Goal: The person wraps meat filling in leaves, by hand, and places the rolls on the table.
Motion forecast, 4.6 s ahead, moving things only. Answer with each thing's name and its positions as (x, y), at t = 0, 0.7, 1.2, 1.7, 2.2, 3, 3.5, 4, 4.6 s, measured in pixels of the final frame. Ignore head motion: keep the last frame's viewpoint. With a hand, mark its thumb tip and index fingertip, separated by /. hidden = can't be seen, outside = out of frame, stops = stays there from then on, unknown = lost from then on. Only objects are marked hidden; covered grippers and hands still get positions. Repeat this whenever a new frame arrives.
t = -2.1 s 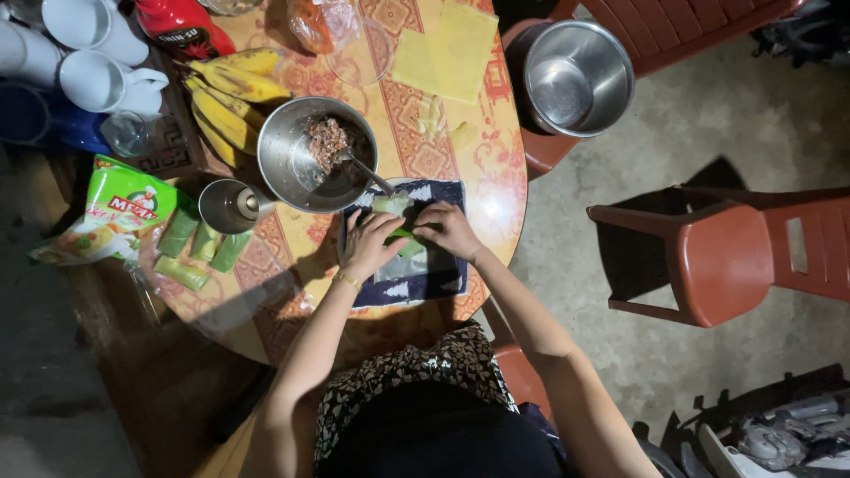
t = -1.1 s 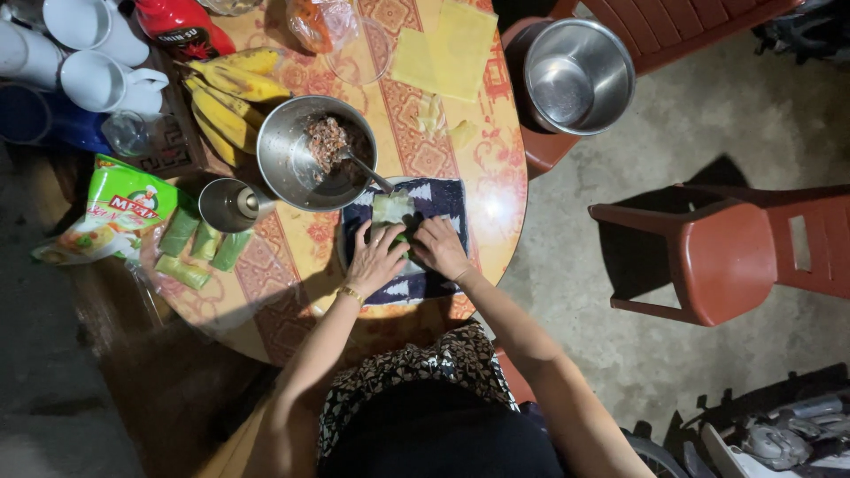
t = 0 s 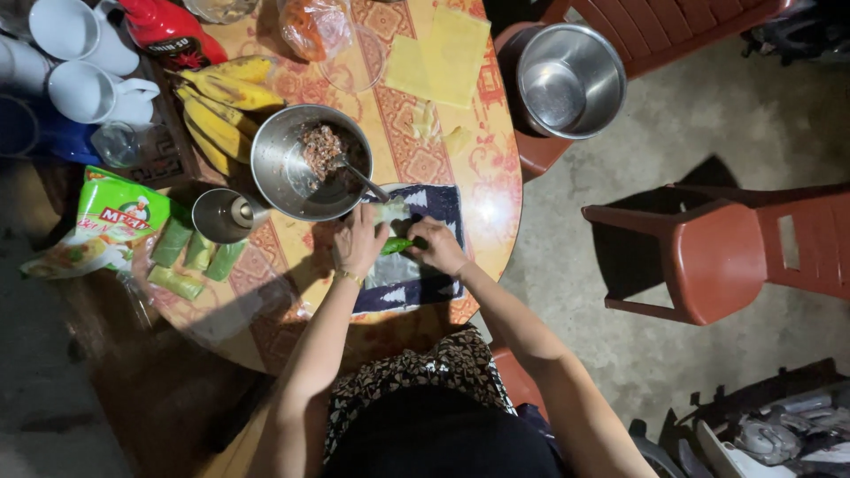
green leaf roll with meat filling: (396, 246) (380, 216) (400, 207) (398, 212) (394, 223) (395, 229) stops
left hand: (386, 225)/(370, 210) (355, 219)/(352, 211) (388, 219)/(385, 198) (388, 222)/(389, 197) (387, 228)/(387, 218) (392, 240)/(388, 218) (393, 243)/(392, 224) (381, 244)/(388, 225) (401, 237)/(399, 222)
right hand: (410, 250)/(412, 238) (401, 219)/(400, 206) (403, 218)/(399, 188) (404, 220)/(405, 204) (404, 230)/(399, 219) (411, 243)/(410, 234) (406, 238)/(402, 222) stops

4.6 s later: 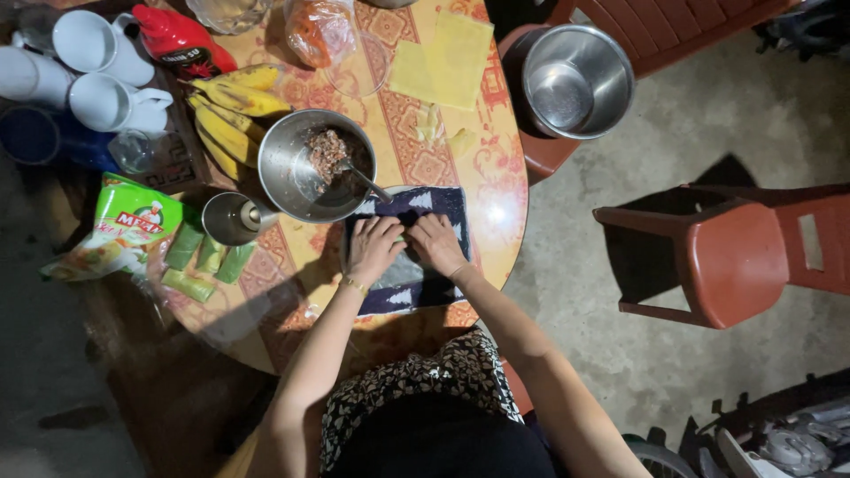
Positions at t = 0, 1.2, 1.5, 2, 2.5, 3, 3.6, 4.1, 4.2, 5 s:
left hand: (405, 244)/(402, 228) (403, 249)/(406, 238) (404, 250)/(404, 233) (398, 248)/(411, 232) (402, 249)/(406, 223) (406, 245)/(402, 239) (398, 238)/(397, 231) (397, 238)/(393, 225) (397, 237)/(393, 225) (370, 252)/(367, 249)
right hand: (413, 242)/(409, 232) (443, 237)/(452, 234) (444, 236)/(446, 236) (408, 252)/(408, 245) (420, 248)/(414, 233) (419, 245)/(417, 230) (419, 251)/(418, 229) (419, 249)/(410, 233) (416, 251)/(409, 234) (410, 254)/(402, 231)

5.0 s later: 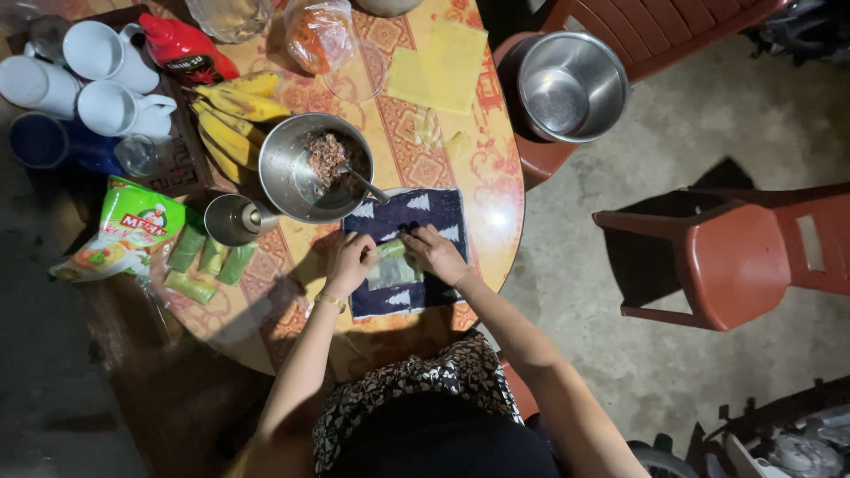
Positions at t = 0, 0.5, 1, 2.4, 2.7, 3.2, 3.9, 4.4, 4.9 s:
left hand: (371, 256)/(369, 252) (376, 230)/(374, 245) (381, 238)/(374, 237) (386, 241)/(390, 218) (385, 244)/(390, 228) (383, 245)/(389, 231) (384, 256)/(386, 228) (380, 268)/(387, 254) (381, 260)/(385, 247)
right hand: (411, 256)/(403, 234) (409, 249)/(404, 229) (408, 246)/(404, 228) (406, 250)/(385, 232) (421, 250)/(417, 225) (416, 251)/(416, 233) (411, 257)/(415, 245) (410, 247)/(417, 239) (411, 243)/(417, 231)

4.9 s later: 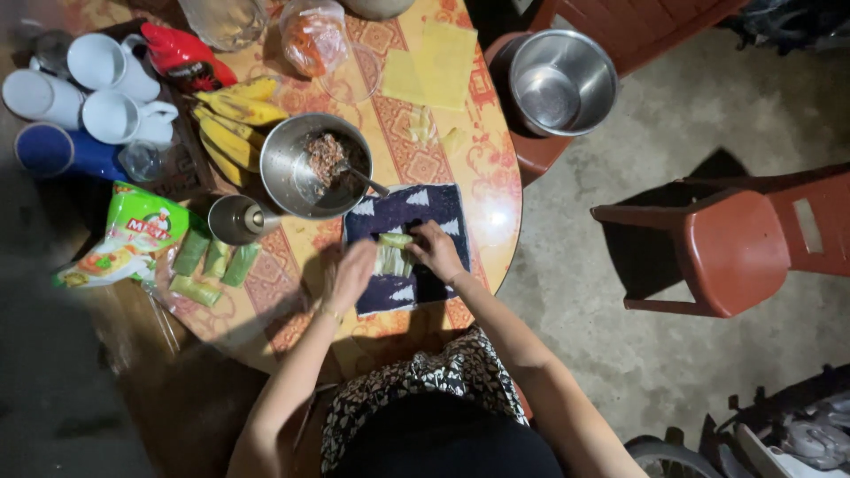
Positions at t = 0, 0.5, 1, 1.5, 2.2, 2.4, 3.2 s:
green leaf roll with meat filling: (396, 240) (395, 250) (393, 259) (391, 265) (391, 278) (388, 280) (271, 291)
left hand: (380, 263)/(383, 249) (382, 257)/(383, 253) (380, 263)/(375, 248) (375, 265)/(381, 259) (381, 286)/(380, 270) (380, 287)/(377, 274) (268, 296)/(265, 289)
right hand: (408, 245)/(414, 232) (407, 258)/(409, 254) (412, 269)/(412, 255) (411, 273)/(412, 268) (403, 293)/(408, 274) (397, 292)/(400, 279) (327, 303)/(321, 281)

